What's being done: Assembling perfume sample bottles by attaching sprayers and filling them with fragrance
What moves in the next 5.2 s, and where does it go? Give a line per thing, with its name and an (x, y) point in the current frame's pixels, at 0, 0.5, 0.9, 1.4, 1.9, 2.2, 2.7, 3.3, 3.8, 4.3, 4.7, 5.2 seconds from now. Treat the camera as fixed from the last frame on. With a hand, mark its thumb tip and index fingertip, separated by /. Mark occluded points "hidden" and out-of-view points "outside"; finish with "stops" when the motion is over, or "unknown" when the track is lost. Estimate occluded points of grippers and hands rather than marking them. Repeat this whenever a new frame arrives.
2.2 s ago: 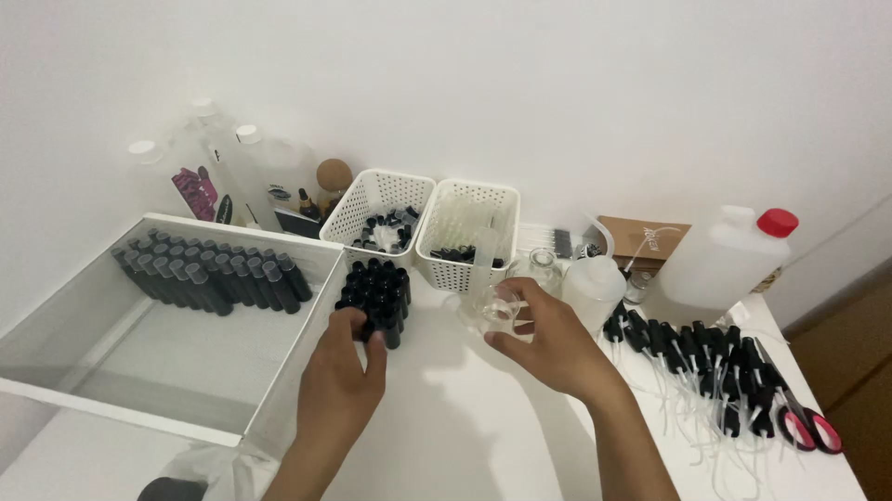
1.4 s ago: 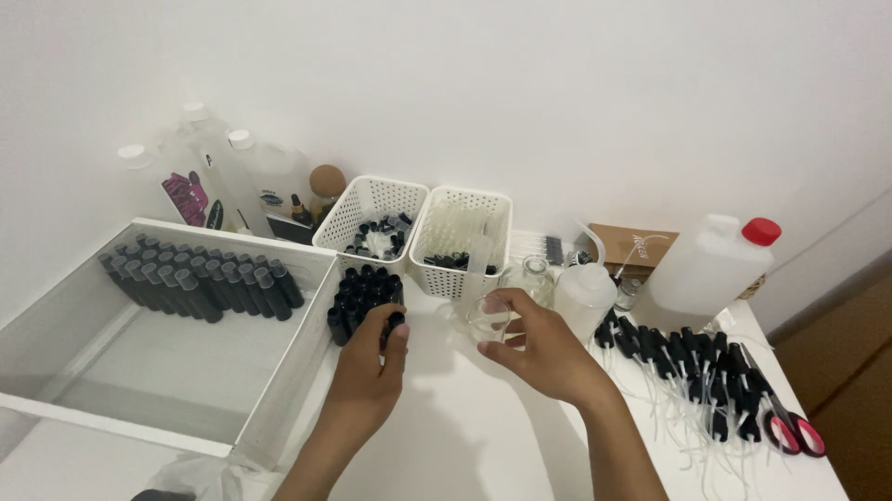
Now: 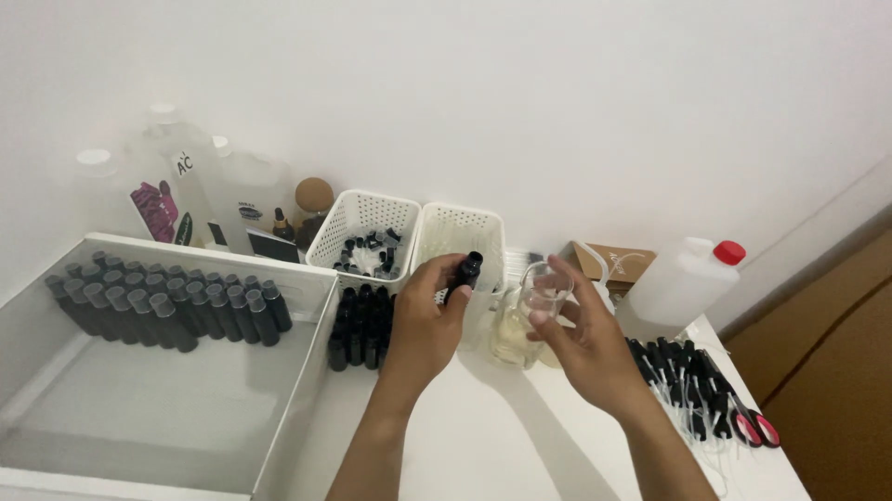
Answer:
black sample bottle: (463, 277) (480, 282) (480, 284) (474, 282) (472, 282) (471, 281) (471, 282) (470, 282) (469, 281) stops
small glass beaker: (544, 292) (534, 248) (523, 251) (513, 247) (508, 247) (507, 247) (506, 246) (506, 246) (503, 245) (499, 243) (495, 241) (492, 240)
left hand: (463, 288)/(465, 258) (480, 295)/(480, 262) (482, 295)/(482, 264) (477, 293)/(478, 261) (475, 295)/(476, 262) (472, 294)/(474, 263) (472, 294)/(473, 263) (471, 295)/(472, 263) (470, 294)/(469, 263) stops
right hand: (536, 313)/(548, 259) (536, 277)/(541, 216) (529, 275)/(526, 218) (525, 270)/(514, 214) (524, 268)/(508, 214) (522, 269)/(504, 215) (522, 269)/(503, 216) (522, 268)/(501, 216) (518, 267)/(496, 216) (514, 264)/(490, 216) (509, 262)/(484, 216) (508, 260)/(481, 218)

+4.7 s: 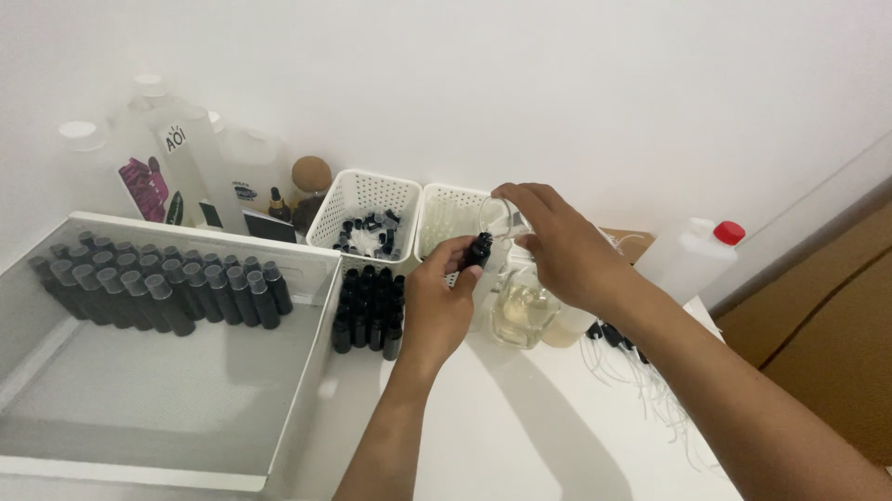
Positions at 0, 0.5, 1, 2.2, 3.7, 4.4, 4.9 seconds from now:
small glass beaker: (507, 218) (503, 217) (498, 218) (494, 220) (603, 428) stops
black sprayer with dip tube: hidden hidden hidden hidden (623, 331) (655, 257) (607, 260)
left hand: (477, 269)/(475, 238) (474, 268)/(473, 237) (472, 267)/(470, 238) (471, 267)/(470, 238) (461, 263)/(451, 233) (491, 273)/(489, 241) (491, 272)/(491, 241)
right hand: (521, 239)/(496, 193) (519, 238)/(492, 195) (517, 236)/(486, 192) (548, 246)/(479, 203) (617, 340)/(631, 325) (655, 266)/(665, 253) (608, 269)/(609, 249)

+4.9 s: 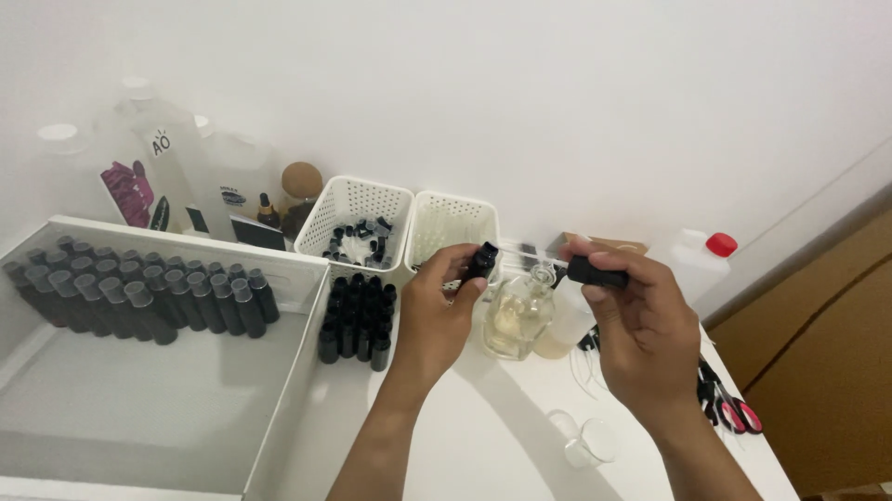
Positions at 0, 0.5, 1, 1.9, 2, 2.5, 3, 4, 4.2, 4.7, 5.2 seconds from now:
black sample bottle: (477, 267) (485, 274) (472, 273) (458, 283) (461, 282) (465, 276) (478, 294) (472, 288) (484, 295) (496, 301) (505, 302)
black sprayer with dip tube: (595, 273) (577, 261) (514, 253) (489, 254) (492, 256) (483, 251) (496, 265) (488, 261) (501, 265) (509, 264) (520, 264)
left hand: (480, 282)/(480, 251) (489, 285)/(495, 254) (474, 274)/(485, 255) (478, 269)/(489, 265) (479, 271)/(491, 271) (467, 265)/(472, 262) (477, 266)/(493, 290) (467, 259)/(479, 286) (484, 265)/(503, 265) (490, 266)/(515, 274) (501, 267)/(526, 276)
right hand: (596, 282)/(596, 262) (571, 273)/(574, 248) (512, 258)/(512, 239) (490, 268)/(476, 252) (492, 274)/(480, 258) (478, 274)/(483, 276) (483, 284)/(483, 263) (491, 272)/(471, 252) (492, 277)/(504, 277) (502, 277)/(510, 280) (514, 277)/(520, 278)

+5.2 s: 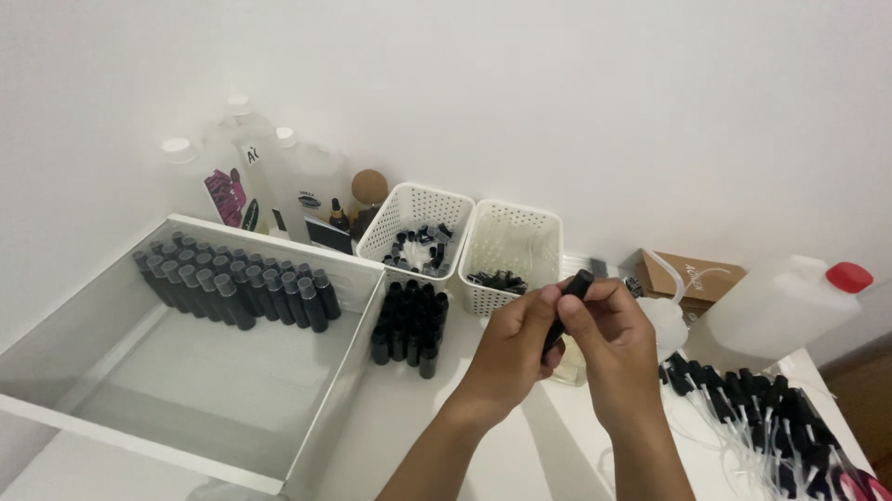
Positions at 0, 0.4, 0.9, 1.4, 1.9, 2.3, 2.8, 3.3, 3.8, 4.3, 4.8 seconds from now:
black sample bottle: (556, 327) (541, 317) (542, 334) (573, 322) (633, 318) (644, 322) (647, 322) (638, 324) (639, 323) (632, 325) (586, 327)
black sprayer with dip tube: (576, 287) (559, 277) (564, 283) (601, 288) (683, 269) (688, 266) (692, 266) (682, 266) (681, 266) (672, 268) (588, 271)
left hand: (553, 289)/(582, 300) (535, 286)/(565, 292) (544, 310)/(551, 340) (581, 346)/(580, 309) (559, 345)/(537, 300) (457, 251)/(450, 232) (444, 255)/(441, 251) (423, 261)/(420, 249) (423, 244)/(421, 233) (470, 197)/(466, 184) (575, 264)/(572, 240)
right hand: (568, 301)/(575, 302) (565, 291)/(531, 281) (573, 303)/(532, 301) (605, 312)/(565, 293) (683, 283)/(647, 272) (700, 281)/(659, 268) (698, 284)/(659, 270) (690, 284)/(649, 273) (690, 283)/(651, 272) (680, 285)/(644, 273) (596, 279)/(571, 283)

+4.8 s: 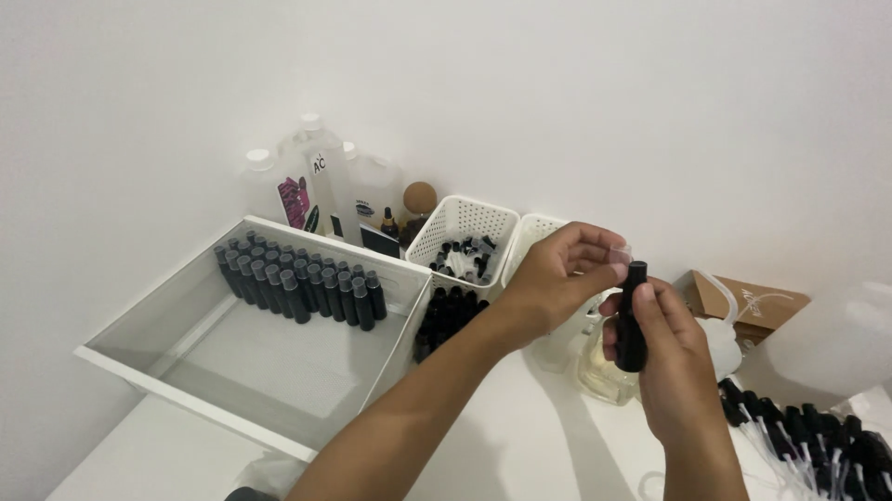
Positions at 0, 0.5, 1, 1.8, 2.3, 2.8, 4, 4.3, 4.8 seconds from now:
black sample bottle: (631, 335) (626, 336) (640, 359) (529, 305) (301, 306) (310, 312) stops
black sprayer with dip tube: (636, 280) (624, 283) (592, 275) (530, 260) hidden hidden (305, 289) stops
small clear cap: (622, 255) (623, 253) (590, 252) (531, 250) hidden hidden (303, 284) stops
left hand: (623, 271)/(620, 249) (619, 266)/(628, 240) (645, 324)/(663, 295) (535, 268)/(552, 239) (293, 284)/(305, 275) (299, 292)/(308, 279) (558, 368)/(545, 345) (564, 371)/(548, 342) (557, 381)/(552, 364)
right hand: (643, 288)/(618, 291) (638, 290)/(609, 296) (658, 291)/(640, 330) (691, 297)/(600, 283) (717, 289)/(653, 286) (692, 294)/(636, 292) (769, 298)/(722, 286) (804, 303)/(762, 294) (836, 325)/(815, 304)

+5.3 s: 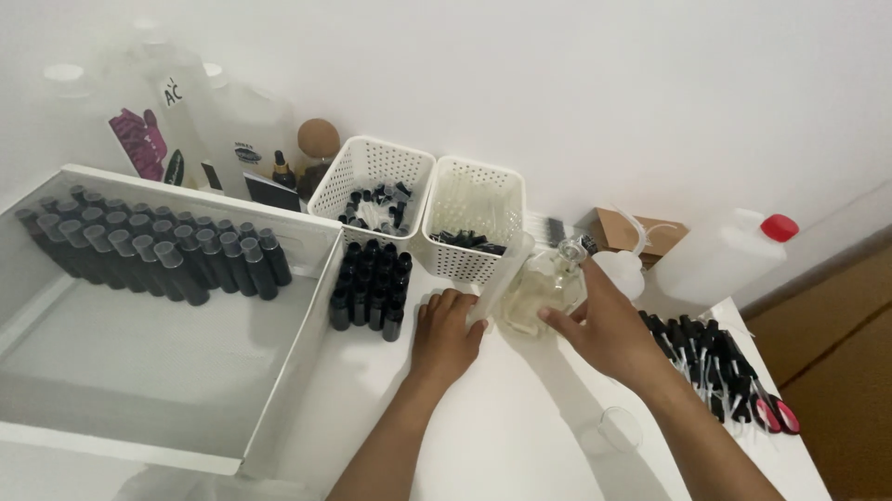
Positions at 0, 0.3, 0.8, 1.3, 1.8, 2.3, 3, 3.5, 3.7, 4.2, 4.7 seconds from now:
glass bottle of yellowish fragrance: (544, 292) (539, 293) (540, 303) (537, 304) (532, 307) (533, 311) (563, 319) (568, 313) (580, 311) (600, 303) (605, 300)
right hand: (544, 313)/(579, 253) (542, 313)/(578, 258) (535, 327)/(577, 276) (534, 328)/(576, 279) (519, 328)/(570, 287) (517, 331)/(562, 296) (543, 330)/(595, 259) (545, 326)/(551, 248) (551, 321)/(547, 245) (568, 311)/(551, 234) (572, 305)/(543, 226)

